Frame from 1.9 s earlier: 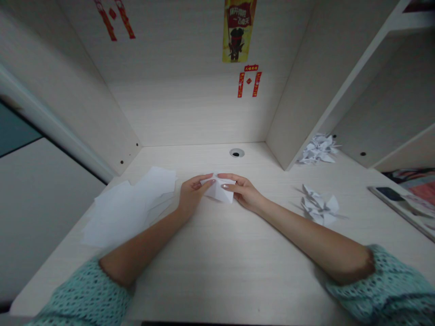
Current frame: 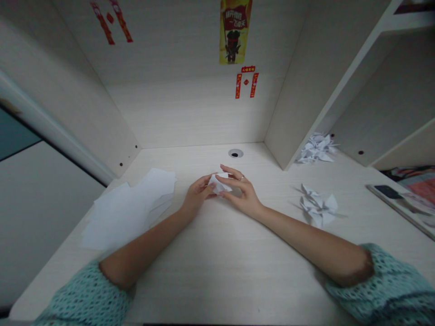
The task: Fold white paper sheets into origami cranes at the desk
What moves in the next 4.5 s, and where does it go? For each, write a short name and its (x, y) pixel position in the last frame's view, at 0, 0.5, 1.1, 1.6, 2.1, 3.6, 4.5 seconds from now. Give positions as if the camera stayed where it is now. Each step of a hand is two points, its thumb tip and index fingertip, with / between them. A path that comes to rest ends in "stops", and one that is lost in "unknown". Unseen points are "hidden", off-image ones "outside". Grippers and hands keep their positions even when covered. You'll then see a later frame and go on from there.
left hand: (216, 184)/(217, 174) (216, 185)/(218, 181) (216, 184)/(215, 186) (218, 186)/(219, 188) (218, 186)/(220, 189) stops
right hand: (220, 194)/(216, 178) (221, 190)/(218, 180) (221, 186)/(221, 186) (221, 184)/(220, 182) (222, 182)/(222, 187) stops

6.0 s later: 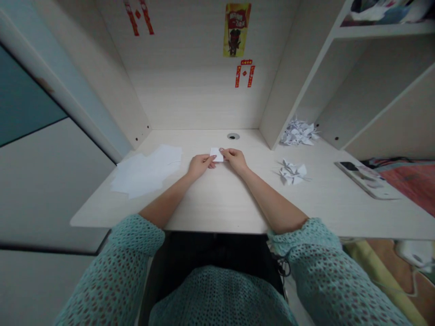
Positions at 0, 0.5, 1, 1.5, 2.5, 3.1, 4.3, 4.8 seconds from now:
left hand: (216, 156)/(216, 164) (218, 161)/(214, 167) (216, 159)/(210, 165) (215, 155)/(213, 158) (213, 156)/(208, 162) (215, 157)/(211, 162) (198, 147)/(207, 154) (210, 153)/(210, 155)
right hand: (222, 150)/(221, 157) (217, 157)/(219, 161) (218, 151)/(219, 160) (212, 159)/(214, 161) (216, 156)/(213, 163) (214, 160)/(217, 164) (213, 159)/(216, 165) (216, 154)/(215, 160)

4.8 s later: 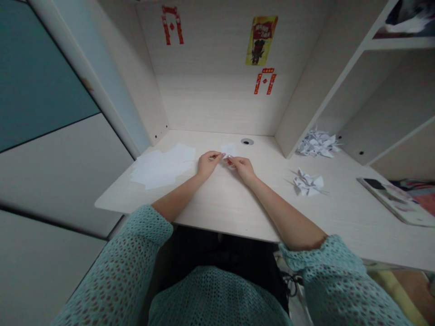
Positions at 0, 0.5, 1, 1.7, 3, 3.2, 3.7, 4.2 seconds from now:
left hand: (224, 155)/(223, 157) (225, 158)/(224, 160) (224, 156)/(221, 149) (222, 155)/(219, 145) (227, 158)/(227, 156) stops
right hand: (229, 156)/(228, 162) (231, 160)/(232, 149) (226, 162)/(225, 156) (227, 163)/(227, 156) (234, 154)/(232, 158) (235, 153)/(233, 157) (233, 155)/(232, 159) (233, 155)/(231, 155)

